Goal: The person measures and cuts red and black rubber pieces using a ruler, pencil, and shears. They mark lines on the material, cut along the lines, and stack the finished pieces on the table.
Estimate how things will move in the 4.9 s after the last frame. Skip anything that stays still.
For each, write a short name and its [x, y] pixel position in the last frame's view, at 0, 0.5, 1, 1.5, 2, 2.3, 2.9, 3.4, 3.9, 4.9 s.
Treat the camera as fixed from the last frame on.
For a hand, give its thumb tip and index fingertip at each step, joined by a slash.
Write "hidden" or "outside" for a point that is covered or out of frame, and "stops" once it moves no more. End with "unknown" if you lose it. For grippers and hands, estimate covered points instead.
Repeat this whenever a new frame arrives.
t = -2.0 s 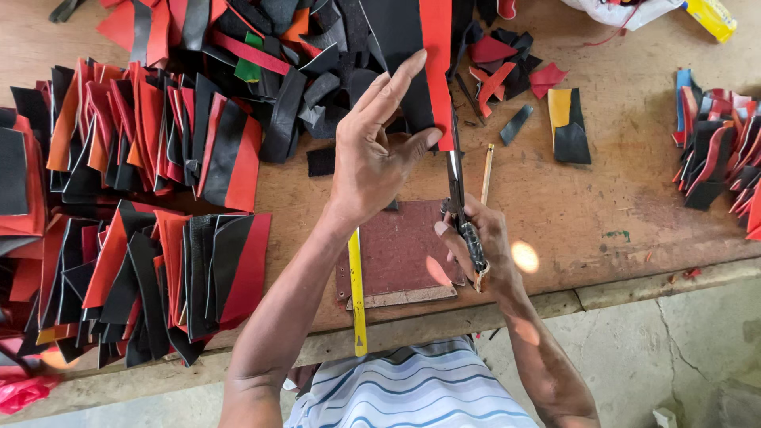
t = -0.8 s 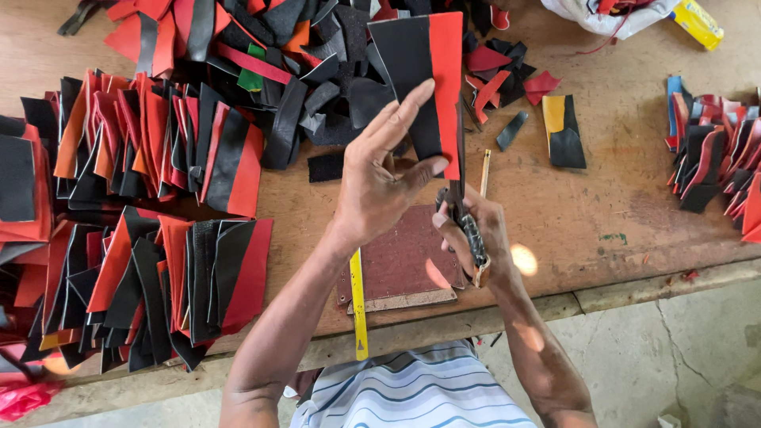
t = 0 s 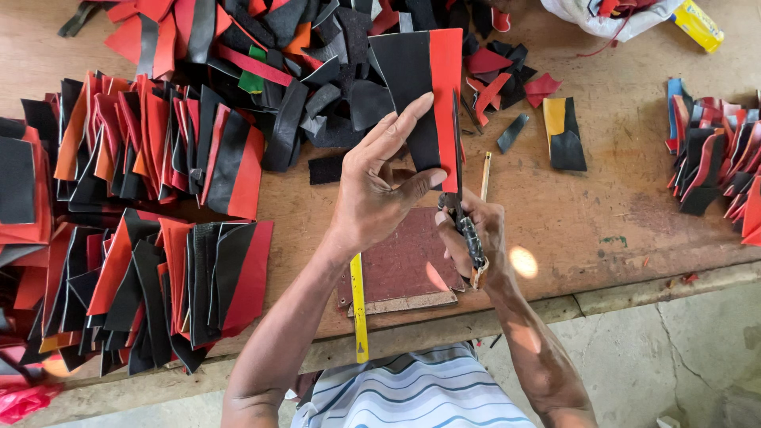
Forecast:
black-handled shears: [459, 197] [468, 204] [467, 209] [466, 210] [464, 212] [456, 213] [498, 213] stops
tapered black rubber piece with red edge: [426, 101] [439, 118] [437, 124] [440, 145] [437, 150] [428, 155] [394, 276] [387, 233] [388, 250] [394, 255]
left hand: [446, 178]/[430, 93] [449, 179]/[436, 97] [449, 180]/[437, 101] [453, 175]/[444, 100] [452, 183]/[443, 110] [447, 183]/[438, 111] [396, 269]/[400, 276] [408, 285]/[419, 244] [408, 292]/[403, 261] [407, 296]/[390, 251]
right hand: [442, 213]/[441, 213] [444, 212]/[441, 184] [444, 214]/[435, 203] [439, 209]/[437, 202] [434, 208]/[434, 203] [460, 196]/[450, 201] [488, 237]/[514, 239] [379, 219]/[373, 201] [384, 216]/[382, 210] [375, 223]/[375, 214]

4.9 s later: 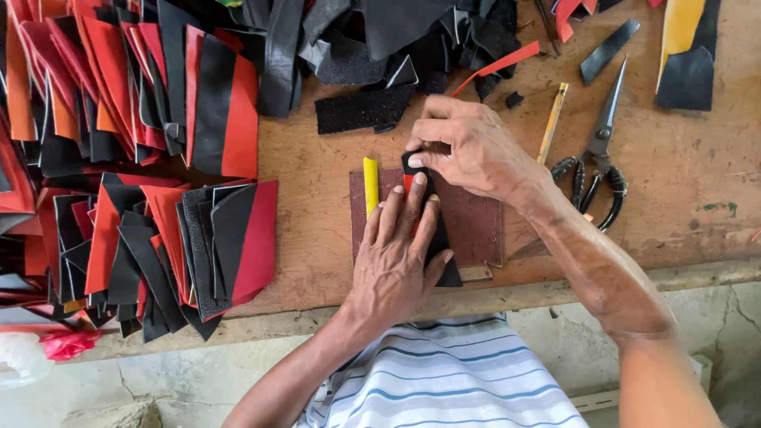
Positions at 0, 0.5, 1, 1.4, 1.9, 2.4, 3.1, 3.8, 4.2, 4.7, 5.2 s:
black-handled shears: [597, 147] [597, 147] [597, 147] [597, 147] [597, 147] [597, 147] [597, 147] [720, 173] [600, 191] [509, 171] [517, 166]
small black rubber scrap: [414, 162] [414, 162] [414, 162] [413, 166] [415, 164] [417, 158] [417, 158] [416, 153] [453, 100] [495, 76] [506, 69]
left hand: [445, 255]/[430, 198] [430, 249]/[431, 202] [429, 247]/[431, 201] [431, 246]/[432, 202] [417, 251]/[431, 202] [420, 236]/[431, 196] [397, 247]/[430, 196] [394, 135]/[420, 133] [452, 120]/[450, 80] [492, 93]/[486, 64] [500, 87]/[495, 51]
right hand: [413, 161]/[415, 147] [526, 125]/[516, 109] [454, 148]/[445, 130] [417, 165]/[419, 149] [414, 148]/[408, 140] [449, 124]/[439, 123] [575, 199]/[617, 174] [638, 220]/[658, 213] [543, 221]/[553, 218] [471, 215]/[486, 182] [481, 202]/[494, 184]

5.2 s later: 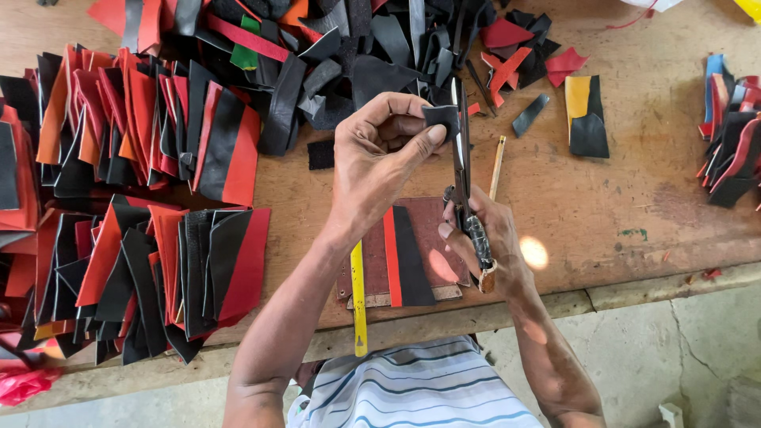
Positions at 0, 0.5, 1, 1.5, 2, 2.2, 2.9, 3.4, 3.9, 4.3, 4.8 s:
black-handled shears: [463, 196] [466, 197] [465, 203] [495, 194] [531, 196] stops
small black rubber scrap: [441, 120] [445, 122] [444, 128] [436, 127] [388, 187] [386, 195] [389, 195] [387, 197] stops
left hand: [439, 130]/[433, 110] [441, 130]/[435, 111] [440, 136]/[435, 118] [433, 136]/[427, 118] [383, 183]/[386, 179] [386, 190]/[393, 185] [382, 194]/[388, 191] [380, 270]/[386, 233] [390, 272]/[393, 237] [396, 267]/[394, 237] [403, 268]/[401, 245]
right hand: [442, 227]/[450, 214] [446, 222]/[451, 211] [445, 225]/[448, 219] [467, 214]/[479, 211] [527, 215]/[548, 203] [490, 216]/[499, 197] [399, 251]/[389, 208] [404, 249]/[390, 208] [420, 241]/[393, 210] [395, 196]/[380, 190] [389, 201]/[382, 190]

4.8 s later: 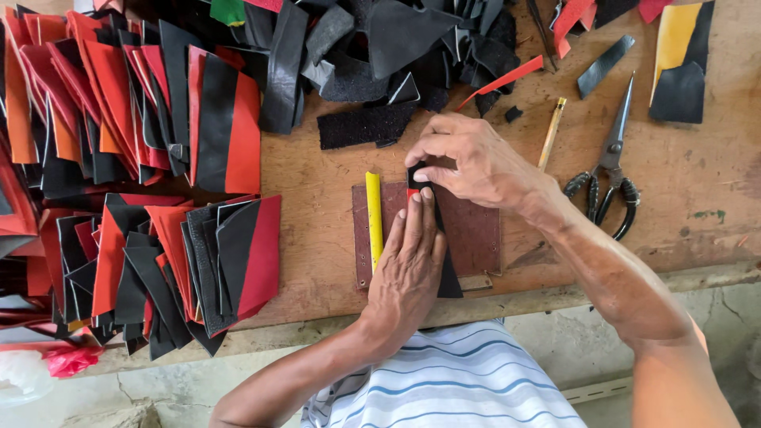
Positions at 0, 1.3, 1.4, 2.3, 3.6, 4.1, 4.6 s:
tapered black rubber piece with red edge: [442, 252] [432, 245] [431, 251] [652, 207] [720, 99] stops
small black rubber scrap: [417, 176] [420, 173] [420, 179] [706, 262] [691, 154] stops
left hand: [431, 255]/[431, 226] [447, 271]/[408, 219] [446, 268]/[404, 215] [585, 205]/[588, 180] [605, 118]/[661, 77] [596, 25]/outside [499, 182]/[538, 142]
right hand: [420, 176]/[412, 160] [422, 178]/[427, 161] [421, 183]/[430, 164] [689, 262]/[727, 263] [680, 22]/outside outside [549, 166]/[549, 121]

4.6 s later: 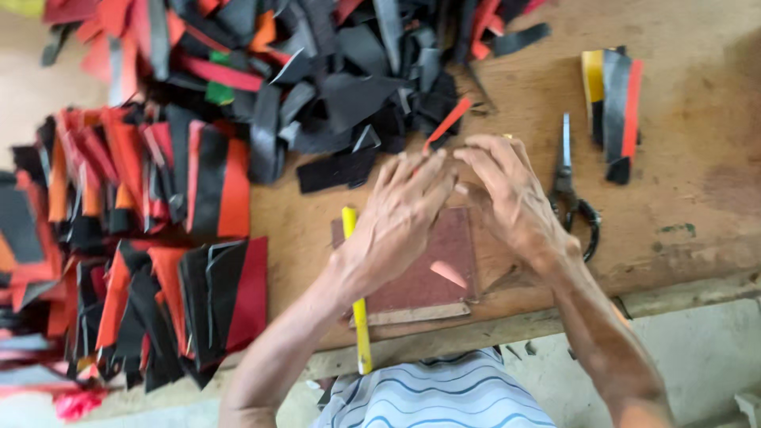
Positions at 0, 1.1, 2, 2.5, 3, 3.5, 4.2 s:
black and red rubber panel: [219, 184] [219, 184] [195, 157] [379, 269] [386, 274] stops
left hand: [431, 205]/[452, 170] [343, 292]/[341, 265] [343, 294]/[336, 255] [324, 273]/[319, 242] [360, 294]/[346, 253] [370, 305]/[358, 259] [370, 312]/[354, 257]
right hand: [473, 189]/[459, 153] [233, 292]/[220, 260] [204, 129]/[190, 114] [376, 233]/[361, 202] [409, 304]/[402, 280] [411, 305]/[408, 282] [409, 313]/[411, 290]

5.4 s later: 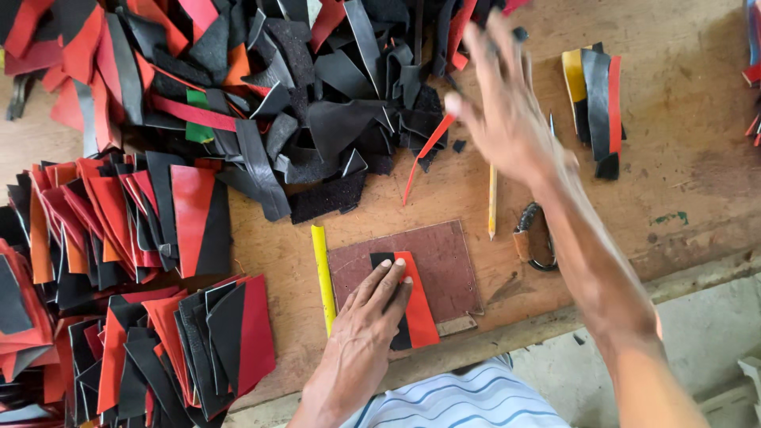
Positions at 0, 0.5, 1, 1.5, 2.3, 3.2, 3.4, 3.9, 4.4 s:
crimson rubber scrap: hidden [517, 11] [508, 39] [394, 230] [387, 248] stops
left hand: [376, 329]/[405, 278] [378, 335]/[407, 283] [378, 329]/[401, 281] [383, 330]/[395, 280] [392, 329]/[400, 281] [392, 325]/[399, 279] [394, 327]/[399, 280] [389, 341]/[400, 283] [383, 349]/[403, 286]
right hand: [446, 102]/[465, 27] [532, 10]/[527, 0] [531, 37]/[533, 27] [409, 221]/[397, 214] [407, 232]/[384, 229] [400, 237]/[384, 230] [397, 239]/[383, 230] [422, 280]/[409, 267] [433, 347]/[426, 324]

